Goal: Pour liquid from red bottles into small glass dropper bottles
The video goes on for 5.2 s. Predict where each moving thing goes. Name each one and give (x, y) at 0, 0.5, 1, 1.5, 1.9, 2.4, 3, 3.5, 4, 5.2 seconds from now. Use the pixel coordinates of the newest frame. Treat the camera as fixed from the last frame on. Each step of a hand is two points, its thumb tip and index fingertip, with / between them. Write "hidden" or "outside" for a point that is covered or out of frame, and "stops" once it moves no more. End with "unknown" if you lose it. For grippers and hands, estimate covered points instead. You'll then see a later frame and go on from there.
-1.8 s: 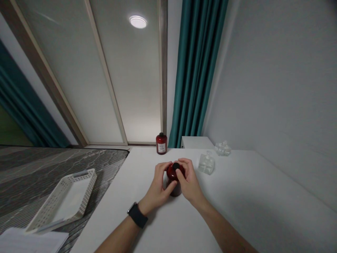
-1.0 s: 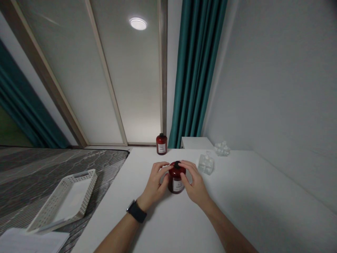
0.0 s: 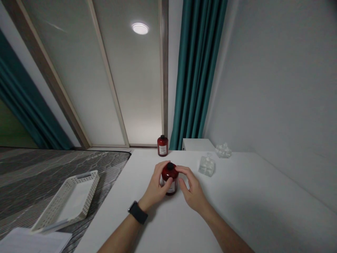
red bottle with black cap: (170, 179) (161, 171) (151, 159) (143, 150) (137, 145) stops
red bottle with black cap: (163, 146) (163, 146) (163, 146) (163, 146) (162, 146) (149, 147) stops
left hand: (172, 177)/(171, 163) (163, 168)/(161, 157) (152, 155)/(150, 146) (145, 147)/(142, 140) (138, 143)/(137, 137) (136, 142)/(136, 137) (136, 142)/(136, 137) (134, 143)/(130, 134) (137, 158)/(135, 146) (136, 158)/(132, 151)
right hand: (181, 178)/(175, 170) (180, 179)/(175, 171) (173, 186)/(165, 180) (164, 152)/(164, 144) (163, 141)/(164, 136) (150, 141)/(150, 138) (147, 141)/(148, 137) (145, 143)/(151, 135) (150, 158)/(153, 141) (148, 157)/(151, 142)

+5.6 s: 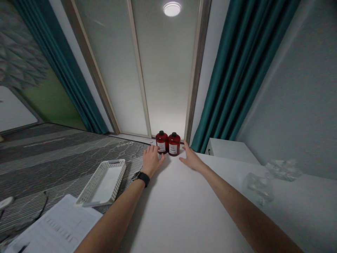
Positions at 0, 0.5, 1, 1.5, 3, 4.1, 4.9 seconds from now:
small clear square glass bottle: (259, 188) (259, 188) (259, 188) (259, 188) (257, 185) (274, 189) (307, 186)
left hand: (162, 154)/(161, 151) (179, 160)/(181, 161) (205, 182)/(207, 182) (207, 192)/(210, 194) (216, 205)/(221, 210) (258, 194)/(261, 175) (293, 199)/(289, 177)
right hand: (179, 158)/(184, 139) (191, 166)/(188, 152) (223, 194)/(216, 182) (227, 203)/(219, 198) (253, 187)/(258, 175) (270, 198)/(268, 179) (301, 197)/(302, 177)

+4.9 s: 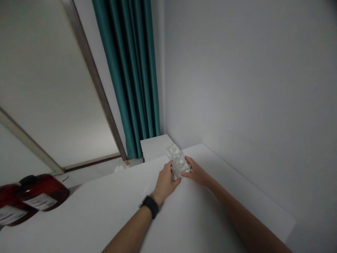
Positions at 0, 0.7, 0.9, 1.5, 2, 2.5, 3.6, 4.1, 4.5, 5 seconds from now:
left hand: (179, 178)/(174, 162) (177, 174)/(172, 160) (177, 174)/(172, 160) (177, 173)/(173, 159) (177, 172)/(174, 159) (177, 172)/(174, 160) (177, 172)/(174, 159) (177, 172)/(173, 159) (177, 171)/(172, 159) (171, 169)/(172, 163)
right hand: (181, 174)/(181, 157) (183, 169)/(182, 152) (185, 168)/(181, 152) (184, 166)/(179, 153) (184, 168)/(179, 153) (184, 168)/(179, 154) (184, 169)/(179, 154) (184, 169)/(180, 153) (184, 168)/(182, 152) (189, 170)/(188, 155)

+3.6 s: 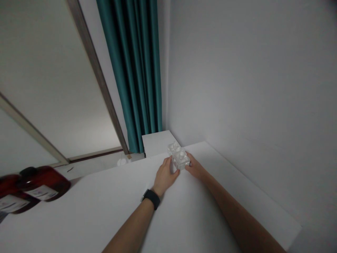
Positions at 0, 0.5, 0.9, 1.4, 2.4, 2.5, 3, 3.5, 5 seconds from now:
small clear square glass bottle: (181, 160) (181, 159) (181, 159) (182, 162) (175, 174) stops
left hand: (177, 170)/(174, 156) (178, 169)/(174, 156) (177, 169)/(172, 156) (171, 167)/(173, 160) (107, 209)/(114, 205) (98, 220)/(107, 214) outside/(85, 247) outside/(88, 251) (75, 250)/(89, 243)
right hand: (185, 166)/(181, 151) (185, 166)/(181, 151) (185, 166)/(183, 149) (190, 168)/(190, 153) (131, 202)/(123, 192) (123, 211)/(115, 201) (97, 246)/(91, 238) (98, 249)/(93, 246) (106, 244)/(97, 242)

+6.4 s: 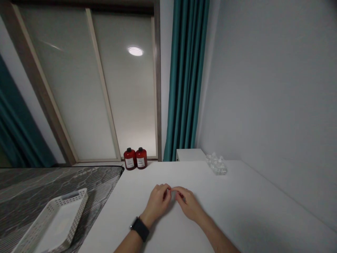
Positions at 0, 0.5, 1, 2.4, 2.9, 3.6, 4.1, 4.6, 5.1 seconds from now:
small clear square glass bottle: (220, 167) (220, 167) (220, 167) (182, 180) (177, 185) (179, 183) (178, 185) stops
small clear square glass bottle: (212, 160) (212, 160) (212, 160) (212, 160) (212, 160) (214, 158) (201, 167) (189, 175) (191, 166)
left hand: (169, 191)/(172, 193) (171, 191)/(173, 195) (172, 193)/(175, 196) (175, 194)/(175, 183) stops
right hand: (176, 194)/(170, 192) (177, 197)/(171, 194) (206, 170)/(208, 164) (180, 190)/(184, 179) (190, 184)/(188, 176) (211, 159)/(217, 157) (200, 169)/(205, 166) (187, 180)/(193, 172) (189, 170)/(194, 164)

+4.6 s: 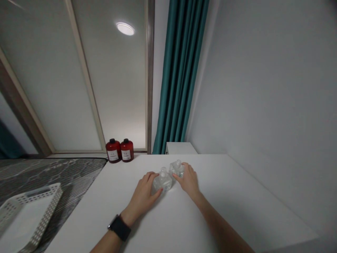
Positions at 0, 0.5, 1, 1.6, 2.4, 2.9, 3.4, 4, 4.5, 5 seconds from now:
small clear square glass bottle: (163, 181) (163, 181) (163, 181) (162, 181) (159, 185) (160, 183) (159, 184) (151, 187) (152, 187) (154, 186)
small clear square glass bottle: (177, 169) (180, 159) stops
left hand: (160, 188)/(161, 177) (160, 188)/(161, 176) (160, 189)/(161, 176) (159, 190)/(161, 176) (159, 185)/(162, 178) (158, 184)/(160, 181) (158, 184)/(159, 182) (155, 184)/(158, 181) (154, 185)/(157, 182) (154, 193)/(152, 185)
right hand: (175, 174)/(181, 165) (177, 163)/(183, 157) (175, 180)/(168, 173) (163, 189)/(164, 170) (159, 199)/(158, 175) (160, 197)/(158, 177) (159, 197)/(158, 178) (154, 198)/(153, 179) (154, 200)/(155, 180) (160, 194)/(157, 178)

